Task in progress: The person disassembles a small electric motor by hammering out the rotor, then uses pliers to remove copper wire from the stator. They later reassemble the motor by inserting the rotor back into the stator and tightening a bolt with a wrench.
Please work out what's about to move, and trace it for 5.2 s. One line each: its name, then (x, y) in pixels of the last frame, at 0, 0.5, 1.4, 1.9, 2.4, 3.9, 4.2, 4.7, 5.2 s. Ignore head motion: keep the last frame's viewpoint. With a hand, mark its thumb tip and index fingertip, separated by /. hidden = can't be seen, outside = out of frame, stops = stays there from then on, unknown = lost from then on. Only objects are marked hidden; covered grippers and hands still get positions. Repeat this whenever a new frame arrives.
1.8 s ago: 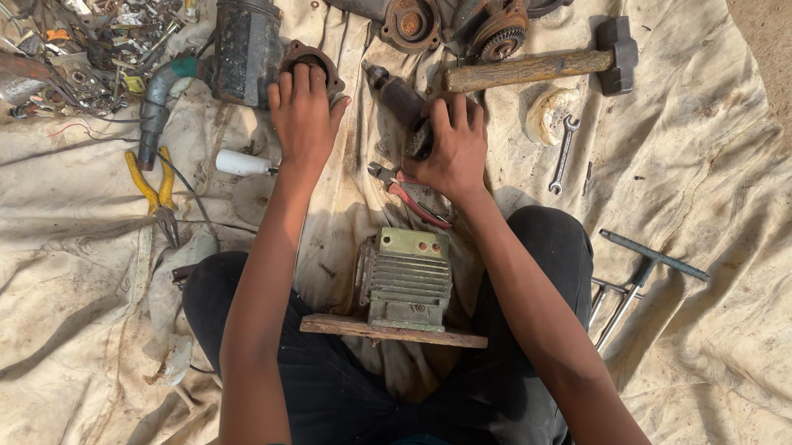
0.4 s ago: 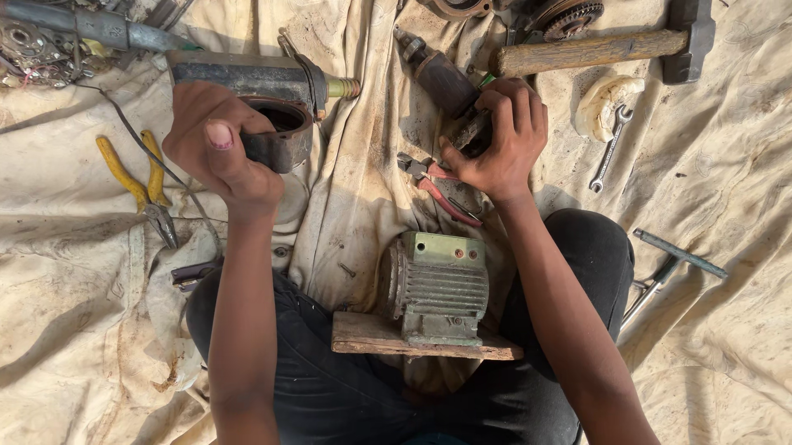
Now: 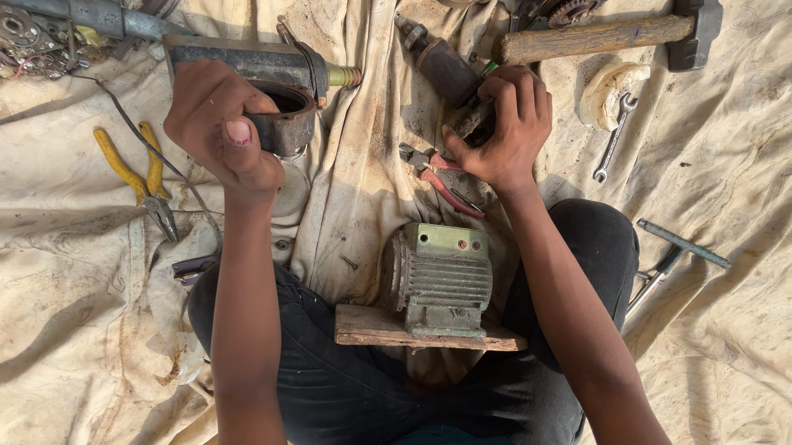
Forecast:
dark metal pump housing with green nozzle: (254, 77) (254, 77) (280, 110) (397, 171) (347, 243) (333, 231) (365, 227) (389, 217) (396, 223)
silver open-ended wrench: (615, 138) (615, 138) (615, 138) (615, 138) (615, 138) (701, 317) (490, 387) (499, 269) (491, 311)
left hand: (238, 115)/(264, 116) (243, 104)/(269, 112) (139, 139)/(213, 135) (139, 136)/(244, 149) (68, 184)/(190, 167) (154, 178)/(190, 180) (193, 167)/(231, 192) (260, 176)/(272, 240) (263, 187)/(282, 246)
right hand: (454, 128)/(487, 92) (453, 125)/(487, 90) (458, 120)/(490, 81) (601, 223)/(481, 212) (613, 300)/(418, 288) (650, 333)/(626, 325) (512, 398)/(522, 385) (527, 284)/(526, 293) (516, 351)/(501, 287)

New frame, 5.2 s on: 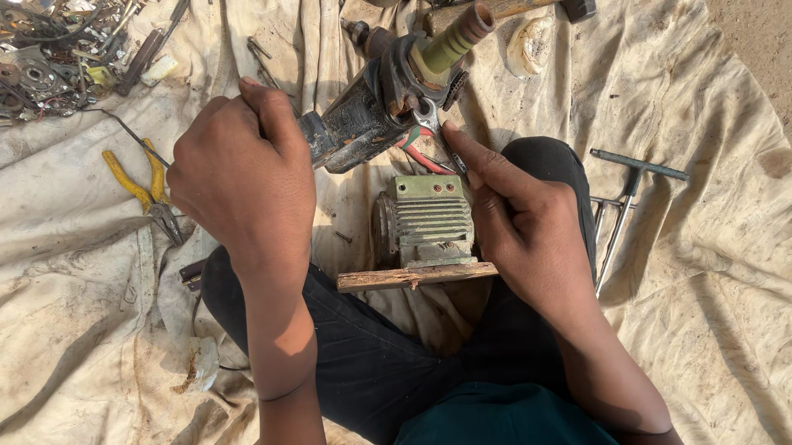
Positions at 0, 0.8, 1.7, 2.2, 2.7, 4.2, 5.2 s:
dark metal pump housing with green nozzle: (361, 114) (377, 105) (378, 119) (413, 122) (412, 107) (434, 132) (481, 159)
silver open-ended wrench: (453, 156) (441, 116) (458, 175) (478, 141) (478, 122) (519, 181) (557, 224)
left hand: (246, 85)/(270, 151) (277, 86)/(278, 126) (278, 73)/(284, 128) (335, 84)/(329, 146) (333, 101)/(322, 140) (429, 122)/(352, 150) (450, 132)/(427, 167)
right hand: (483, 187)/(455, 132) (437, 147)/(444, 109) (471, 197)/(464, 162) (481, 178)/(477, 141) (480, 165)/(481, 121) (506, 189)/(506, 143) (573, 223)/(538, 195)

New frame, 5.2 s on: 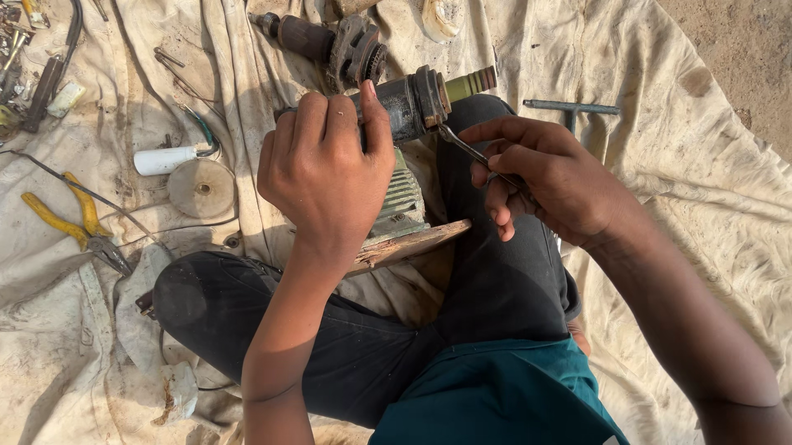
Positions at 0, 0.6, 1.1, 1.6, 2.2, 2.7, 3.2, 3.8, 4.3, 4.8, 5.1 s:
silver open-ended wrench: (480, 157) (490, 141) (480, 140) (453, 138) (499, 133) (482, 123) (482, 113) (471, 108) (466, 118) (485, 148) (492, 150)
left hand: (359, 87)/(346, 127) (362, 83)/(348, 122) (378, 84)/(365, 121) (376, 74)/(360, 111) (369, 74)/(353, 108) (378, 72)/(357, 103) (380, 72)/(358, 102) (378, 72)/(357, 99) (363, 72)/(345, 101) (364, 73)/(345, 99) (368, 76)/(351, 93)
right hand: (500, 156)/(466, 138) (493, 125)/(465, 117) (452, 125)/(456, 132) (449, 149)/(459, 129) (505, 147)/(496, 115) (496, 133)/(489, 118) (491, 122)/(483, 114) (483, 122)/(497, 130) (480, 132)/(491, 124) (491, 147)/(488, 163) (494, 142)/(477, 137)

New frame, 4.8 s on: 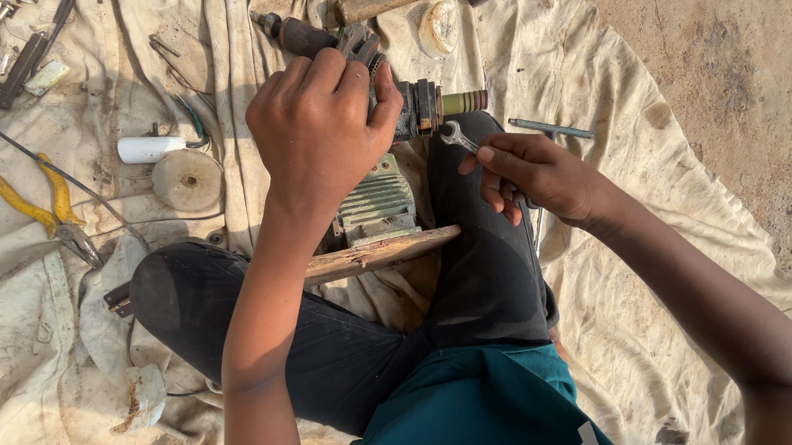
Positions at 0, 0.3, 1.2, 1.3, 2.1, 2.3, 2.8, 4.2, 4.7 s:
silver open-ended wrench: (478, 151) (484, 153) (463, 67) (463, 65) (436, 62) (448, 60) (468, 91) (438, 63) (462, 137)
left hand: (373, 66)/(353, 90) (377, 69)/(359, 85) (383, 71)/(359, 84) (383, 71)/(359, 85) (381, 71)/(361, 84) (384, 68)/(359, 84) (376, 68)/(361, 74) stops
right hand: (484, 149)/(479, 166) (487, 144)/(471, 141) (467, 13)/(462, 63) (465, 12)/(461, 62) (426, 48)/(438, 79) (429, 48)/(440, 77) (448, 83)/(456, 107) (425, 60)/(439, 82) (438, 130)/(448, 130)

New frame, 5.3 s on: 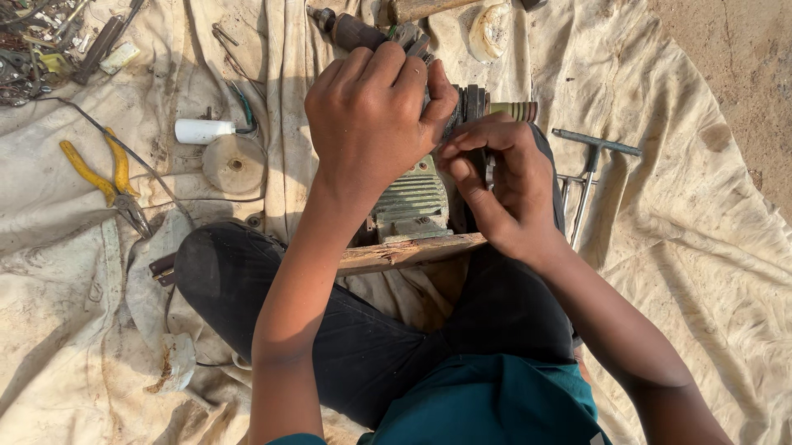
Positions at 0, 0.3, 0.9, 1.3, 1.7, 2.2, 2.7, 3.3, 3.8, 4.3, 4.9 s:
silver open-ended wrench: (492, 134) (483, 128) (481, 152) (565, 56) (530, 38) (499, 107) (478, 153) (536, 60) (498, 115) (471, 154) (506, 130)
left hand: (432, 60)/(406, 86) (429, 62)/(401, 96) (413, 50)/(389, 84) (417, 58)/(388, 85) (420, 57)/(394, 86) (425, 55)/(402, 81) (429, 36)/(408, 65) (428, 54)/(403, 83) (439, 61)/(422, 81) (442, 57)/(422, 79) (447, 56)/(424, 78)
right hand: (456, 167)/(455, 156) (466, 202)/(484, 205) (456, 260)/(479, 231) (627, 12)/(571, 69) outside/(540, 40) (562, 61)/(538, 100) (468, 234)/(486, 225) outside/(568, 43) (510, 115)/(509, 136) (448, 232)/(462, 220) (580, 122)/(569, 152)

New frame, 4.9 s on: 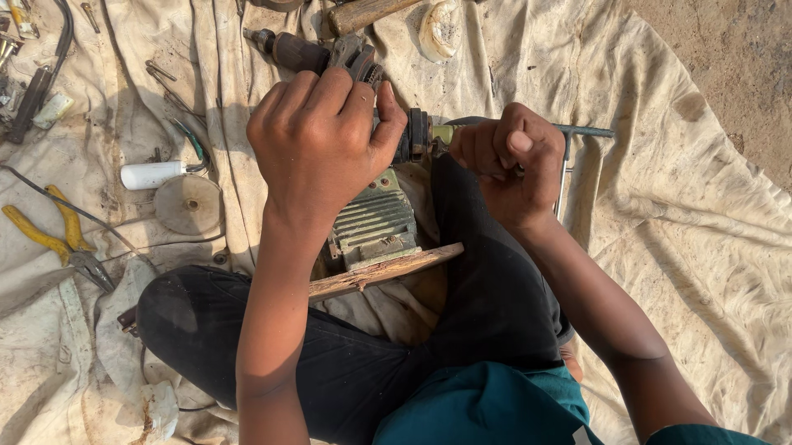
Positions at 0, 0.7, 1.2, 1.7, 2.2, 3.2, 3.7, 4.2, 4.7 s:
silver open-ended wrench: (448, 150) (465, 150) (476, 151) (450, 124) (445, 130) (434, 141) (433, 140) (442, 195) (451, 141)
right hand: (519, 137)/(517, 164) (459, 80)/(471, 122) (547, 151)/(539, 176) (483, 41)/(489, 96) (418, 188)/(438, 200) (472, 64)/(491, 99) (471, 64)/(487, 97) (421, 194)/(443, 196) (519, 84)/(515, 129)

